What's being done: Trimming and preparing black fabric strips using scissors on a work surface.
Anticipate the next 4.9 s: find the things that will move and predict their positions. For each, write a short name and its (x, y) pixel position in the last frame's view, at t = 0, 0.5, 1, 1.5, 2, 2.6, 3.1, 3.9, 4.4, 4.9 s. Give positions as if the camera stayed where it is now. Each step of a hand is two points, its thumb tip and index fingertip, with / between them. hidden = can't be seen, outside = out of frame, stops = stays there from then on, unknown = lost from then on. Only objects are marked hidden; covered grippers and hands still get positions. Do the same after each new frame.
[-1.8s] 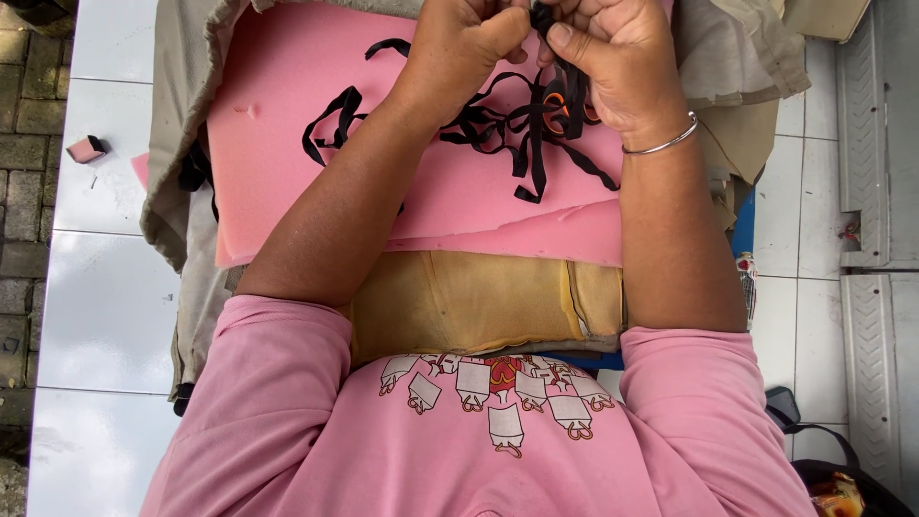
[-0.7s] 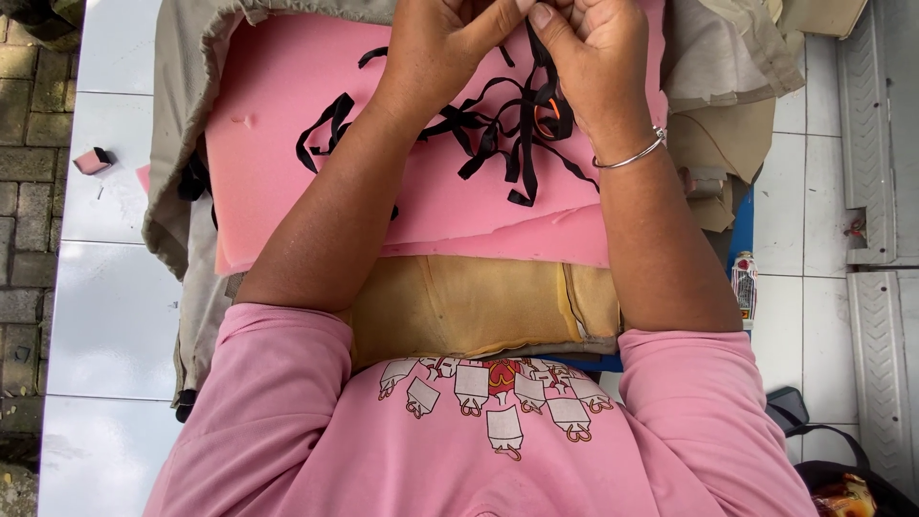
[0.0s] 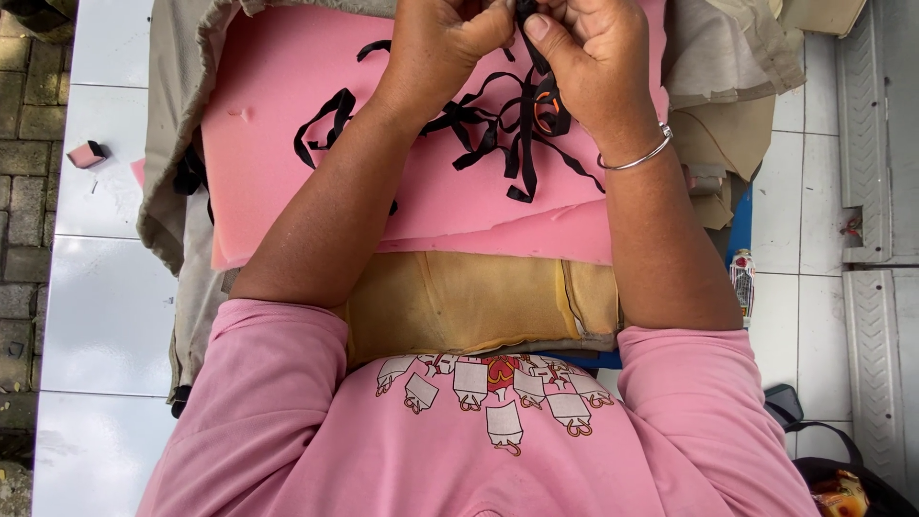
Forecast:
tangled bunch of black fabric strips: (518, 112) (519, 112) (518, 110) (518, 114) (523, 111) (522, 123) (519, 119) (488, 107) (494, 98) (505, 99)
scissors with orange and black handles: (546, 95) (546, 95) (546, 95) (546, 95) (546, 95) (546, 95) (546, 95) (546, 95) (600, 22) (573, 21)
left hand: (503, 17)/(499, 27) (509, 14)/(498, 30) (505, 4)/(496, 11) (512, 3)/outside unknown
right hand: (534, 17)/(535, 18) (531, 13)/(529, 5) (540, 4)/(538, 1) (540, 10)/(537, 12) (537, 9)/(561, 37) (527, 24)/(535, 22) (532, 25)/(530, 23) (571, 40)/(578, 27) (593, 9)/outside (531, 9)/outside

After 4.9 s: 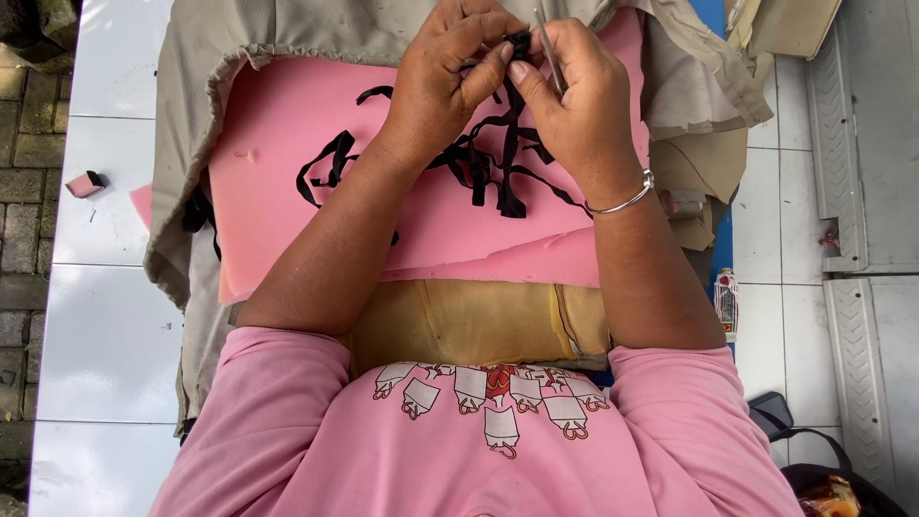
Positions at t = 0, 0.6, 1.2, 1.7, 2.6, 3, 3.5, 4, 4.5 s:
scissors with orange and black handles: (556, 78) (545, 80) (567, 82) (534, 72) (536, 63) (534, 62) (532, 64) (528, 68) (525, 71)
left hand: (508, 45)/(521, 30) (507, 59)/(511, 52) (507, 48)/(523, 24) (488, 27)/(491, 26) (489, 26)/(478, 10) (494, 32)/(475, 8) (491, 34)/(479, 19) (487, 38)/(487, 32) (494, 43)/(500, 46)
right hand: (517, 61)/(532, 54) (526, 65)/(535, 60) (525, 54)/(530, 58) (533, 57)/(523, 28) (536, 62)/(527, 38) (536, 63)/(527, 36) (532, 66)/(525, 41) (526, 70)/(522, 41) (526, 70)/(521, 27)

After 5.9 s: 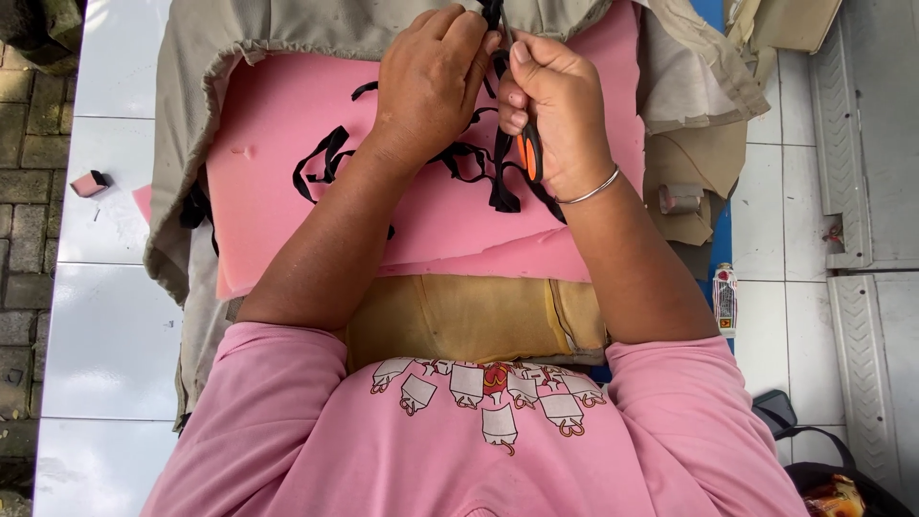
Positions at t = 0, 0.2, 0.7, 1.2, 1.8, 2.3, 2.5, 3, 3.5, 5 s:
tangled bunch of black fabric strips: (491, 144) (480, 146) (485, 143) (488, 146) (490, 138) (495, 141) (480, 149) (478, 145) (484, 142) (472, 141)
scissors with orange and black handles: (520, 101) (518, 103) (524, 72) (525, 90) (536, 99) (535, 95) (529, 101) (521, 106) (507, 52) (511, 63)
left hand: (493, 32)/(470, 50) (489, 26)/(475, 45) (473, 36)/(451, 58) (489, 39)/(464, 64) (492, 24)/(485, 67) (504, 44)/(485, 63) (495, 52)/(481, 71) (485, 51)/(471, 70) (478, 26)/(473, 31) (487, 30)/(464, 49)
right hand: (512, 46)/(497, 29) (516, 42)/(518, 56) (523, 74)/outside (511, 50)/(502, 1) (523, 41)/outside (518, 36)/outside (527, 35)/(500, 20) (505, 50)/(495, 11) (501, 64)/(498, 10) (510, 63)/(508, 59)

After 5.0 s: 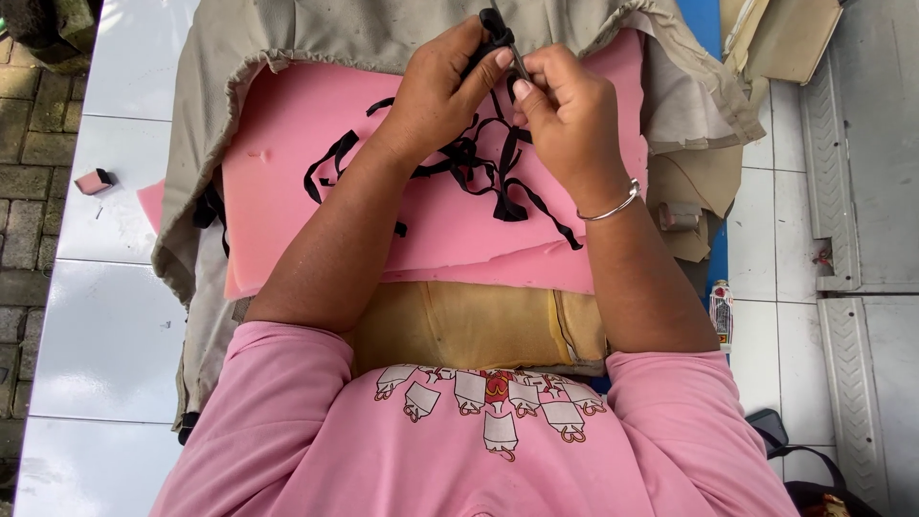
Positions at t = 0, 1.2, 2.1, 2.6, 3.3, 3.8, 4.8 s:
tangled bunch of black fabric strips: (485, 155) (502, 149) (498, 141) stops
scissors with orange and black handles: (526, 83) (551, 72) (564, 64) (559, 57) (550, 56) (538, 72) (550, 70)
left hand: (504, 52)/(481, 69) (515, 61)/(499, 57) (529, 64)/(531, 54) (521, 56)/(517, 46) (514, 60)/(505, 54) (497, 72)/(502, 66) (508, 55)/(502, 62)
right hand: (525, 84)/(523, 80) (542, 54)/(535, 39) (555, 49)/(541, 21) (545, 55)/(540, 21) (524, 61)/(528, 34) (520, 79)/(524, 55) (525, 72)/(530, 46)

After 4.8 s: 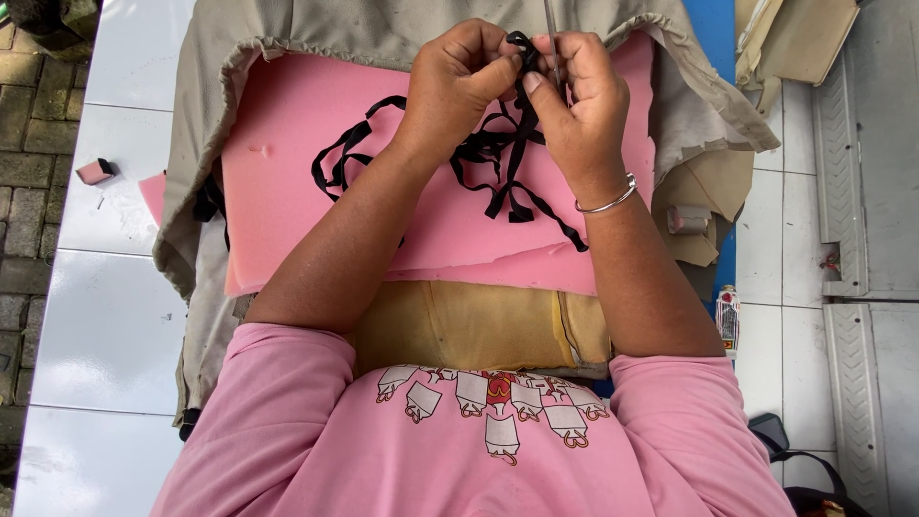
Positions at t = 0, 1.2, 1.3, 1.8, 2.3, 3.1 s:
tangled bunch of black fabric strips: (503, 144) (502, 146) (502, 147) (502, 146) (483, 150) (494, 153)
scissors with orange and black handles: (559, 72) (553, 77) (548, 75) (557, 72) (530, 71) (530, 79)
left hand: (516, 56)/(510, 63) (513, 57)/(514, 58) (520, 65)/(517, 58) (520, 77)/(525, 60) (494, 30)/(489, 21) (506, 55)/(509, 50)
right hand: (534, 74)/(539, 47) (536, 63)/(542, 57) (543, 62)/(545, 57) (551, 69)/(549, 59) (525, 74)/(533, 28) (527, 86)/(533, 52)

